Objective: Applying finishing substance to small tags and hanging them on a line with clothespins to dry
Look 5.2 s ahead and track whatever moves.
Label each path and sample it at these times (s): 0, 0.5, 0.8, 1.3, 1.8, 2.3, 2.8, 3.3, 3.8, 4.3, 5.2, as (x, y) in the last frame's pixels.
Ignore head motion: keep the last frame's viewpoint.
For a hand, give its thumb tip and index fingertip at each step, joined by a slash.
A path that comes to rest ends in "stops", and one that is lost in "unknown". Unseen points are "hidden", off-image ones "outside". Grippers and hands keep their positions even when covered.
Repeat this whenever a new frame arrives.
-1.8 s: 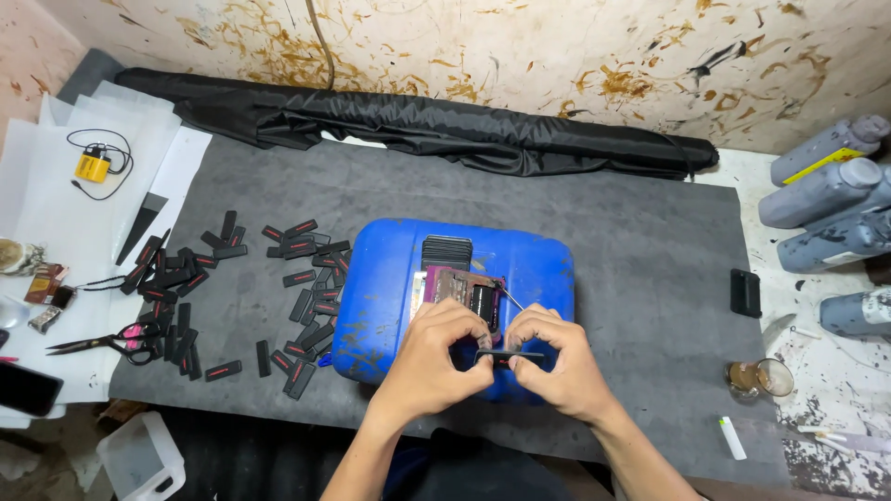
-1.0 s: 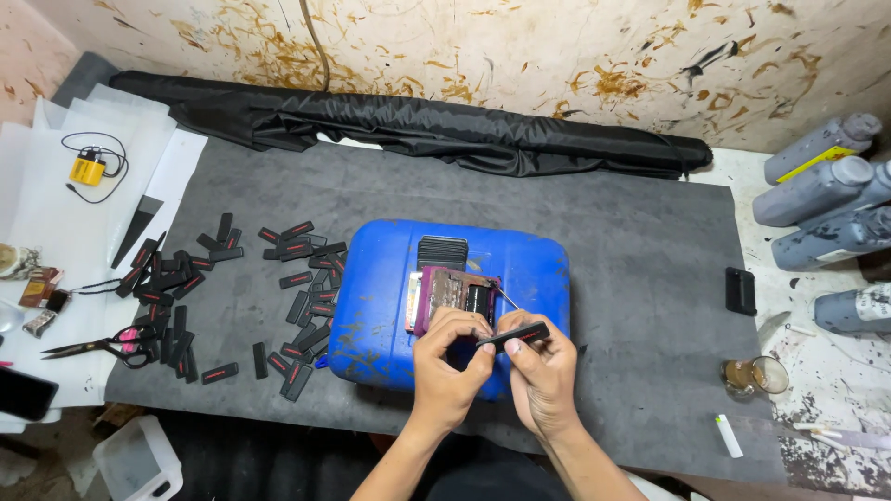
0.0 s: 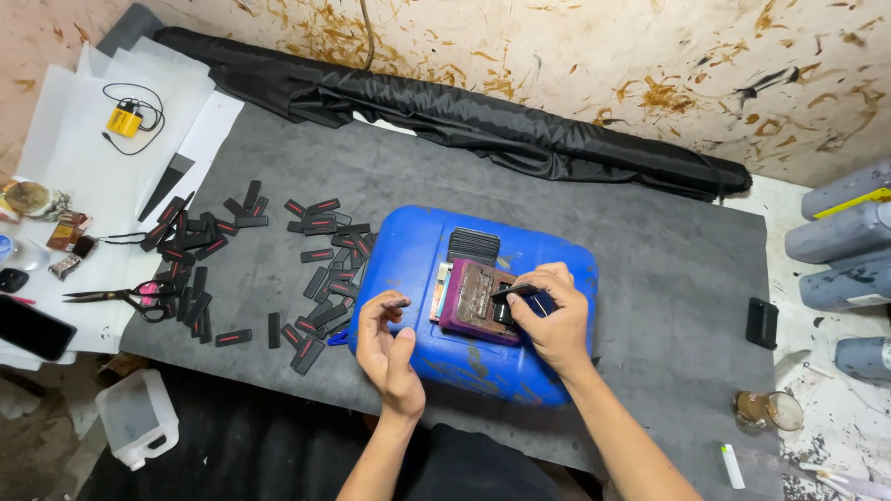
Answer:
black tag with red lettering: (515, 292) (530, 295) (533, 298) (531, 293) (528, 299) (539, 306) (543, 308) (572, 335) (549, 352) (533, 354) (541, 374)
left hand: (408, 337)/(404, 298) (409, 336)/(404, 297) (412, 334)/(406, 295) (416, 330)/(412, 293) (413, 329)/(409, 292) (417, 325)/(417, 293) (418, 326)/(417, 294) (546, 372)/(536, 326) (534, 364)/(532, 351) (532, 367)/(527, 355) (531, 387)/(530, 369)
right hand: (512, 301)/(516, 293) (527, 308)/(529, 298) (530, 307)/(532, 298) (525, 304)/(527, 294) (517, 302)/(520, 293) (531, 308)/(537, 302) (539, 311)/(545, 306) (574, 340)/(574, 336) (551, 363)/(547, 354) (519, 374)/(518, 364) (537, 388)/(540, 373)

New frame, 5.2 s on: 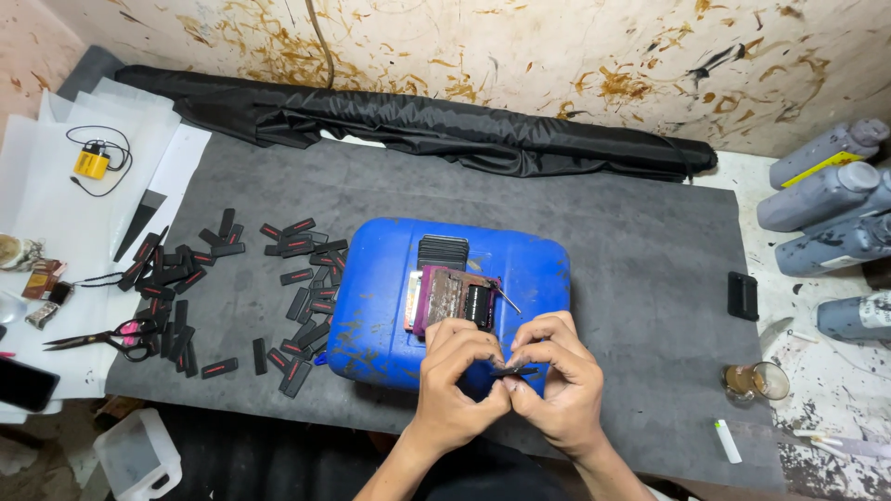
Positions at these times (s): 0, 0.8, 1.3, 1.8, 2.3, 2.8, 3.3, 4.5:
black tag with red lettering: (512, 370) (501, 366) (432, 324) (440, 318) (464, 324) stops
thin applicator stick: (508, 301) (508, 301) (510, 296) (511, 313) (506, 329) (497, 334) (487, 347) (485, 348)
left hand: (504, 384)/(500, 367) (494, 378)/(489, 363) (430, 337)/(421, 325) (441, 330)/(432, 314) (460, 335)/(450, 321) stops
right hand: (510, 385)/(510, 370) (513, 386)/(514, 352) (514, 308)/(516, 295) (520, 326)/(516, 315) (502, 342)/(503, 327) (497, 347)/(494, 333) (494, 354)/(489, 338) (493, 356)/(487, 342)

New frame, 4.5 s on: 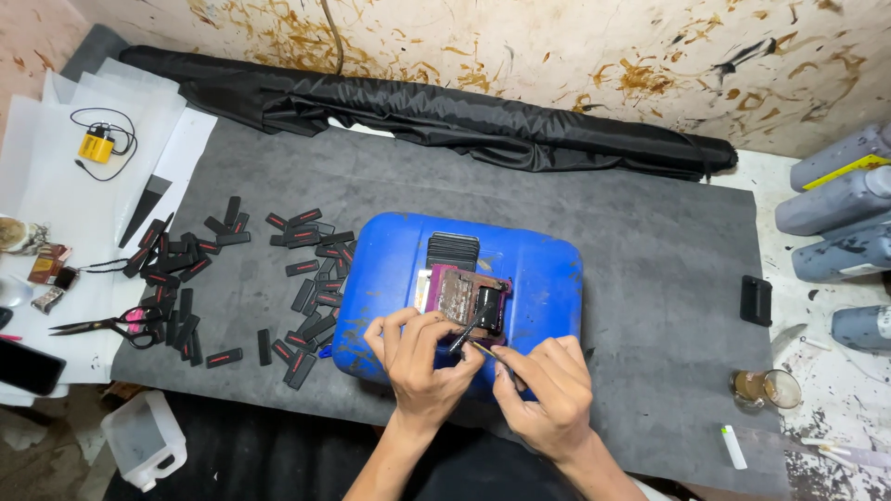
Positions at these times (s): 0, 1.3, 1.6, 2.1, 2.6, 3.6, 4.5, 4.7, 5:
black tag with red lettering: (468, 331) (465, 330) (467, 330) (464, 335) (494, 356) (490, 365) (475, 340) stops
thin applicator stick: (494, 356) (499, 342) (517, 324) (549, 296) (534, 302) (503, 327) (527, 359) (524, 361) (520, 362)
left hand: (468, 338)/(457, 327) (468, 335)/(456, 325) (468, 338)/(458, 327) (464, 353)/(459, 343) (492, 372)/(486, 359) (484, 379)/(481, 361) (478, 346)/(471, 334) stops
right hand: (502, 364)/(497, 350) (509, 348)/(505, 335) (523, 334)/(518, 319) (546, 326)/(532, 313) (503, 371)/(506, 349) (493, 382)/(492, 360) (529, 374)/(527, 364) stops

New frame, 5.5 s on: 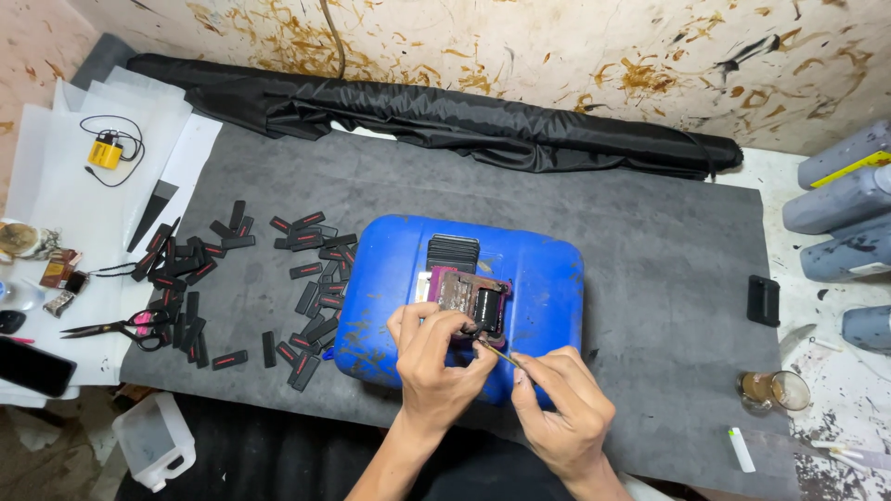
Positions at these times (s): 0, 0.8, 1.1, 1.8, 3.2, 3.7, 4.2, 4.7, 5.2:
black tag with red lettering: (472, 334) (471, 332) (471, 332) (473, 332) (473, 332) (473, 331) (462, 335) (448, 327) (446, 322)
thin applicator stick: (505, 356) (507, 348) (508, 343) (513, 347) (522, 332) (528, 327) (541, 301) (520, 302) (525, 303)
left hand: (481, 338)/(472, 325) (478, 336)/(472, 325) (478, 338)/(471, 325) (470, 348)/(456, 338) (464, 353)/(448, 345) (463, 352)/(448, 344) (456, 355)/(436, 346) (438, 350)/(417, 341) (434, 344)/(414, 336)
right hand: (518, 373)/(518, 358) (521, 367)/(519, 352) (523, 362)/(522, 347) (529, 367)/(527, 359) (531, 353)/(530, 345) (538, 351)/(538, 345) (551, 322)/(553, 311) (528, 313)/(528, 302) (531, 321)/(538, 296)

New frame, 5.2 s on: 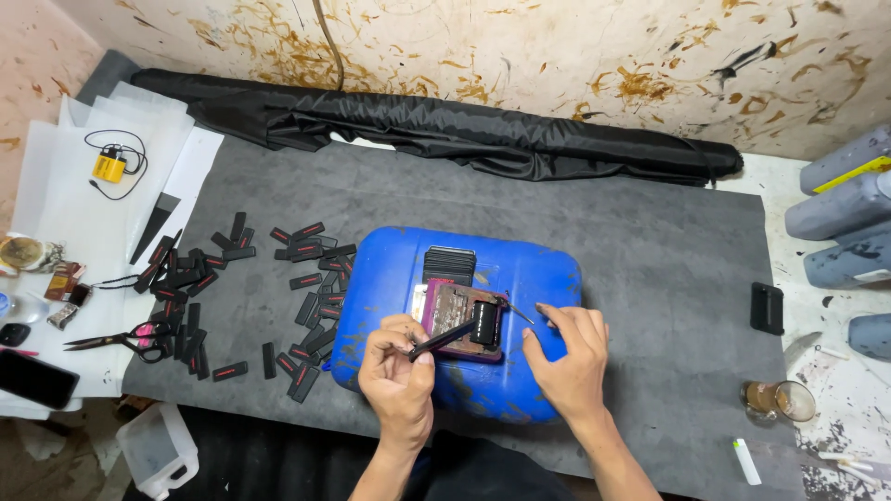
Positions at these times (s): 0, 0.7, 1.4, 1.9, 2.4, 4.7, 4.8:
black tag with red lettering: (444, 337) (491, 368) (455, 396) outside outside hidden hidden
left hand: (431, 359)/(411, 351) (476, 391)/(457, 379) (376, 477)/(354, 431) outside outside unknown
right hand: (530, 333)/(538, 309) (494, 379)/(495, 369) (454, 407)/(456, 392) outside outside unknown

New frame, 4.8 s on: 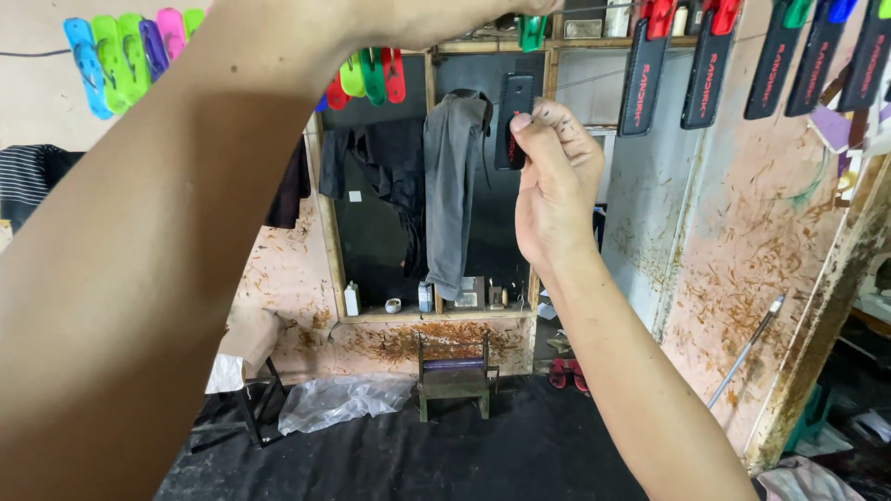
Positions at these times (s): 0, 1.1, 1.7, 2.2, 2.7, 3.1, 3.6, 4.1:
black tag with red lettering: (514, 121) (510, 116) (486, 115) (492, 109) (493, 109) (492, 111) (547, 95) (566, 95)
green clothespin: (532, 29) hidden (489, 28) (496, 23) (495, 29) (496, 32) (552, 17) (556, 10)
right hand: (516, 117)/(522, 122) (515, 119)/(515, 110) (489, 121)/(493, 122) (487, 107)/(496, 110) (489, 101)/(497, 103) (489, 101)/(497, 99) (501, 254)/(482, 232) (502, 306)/(489, 287)

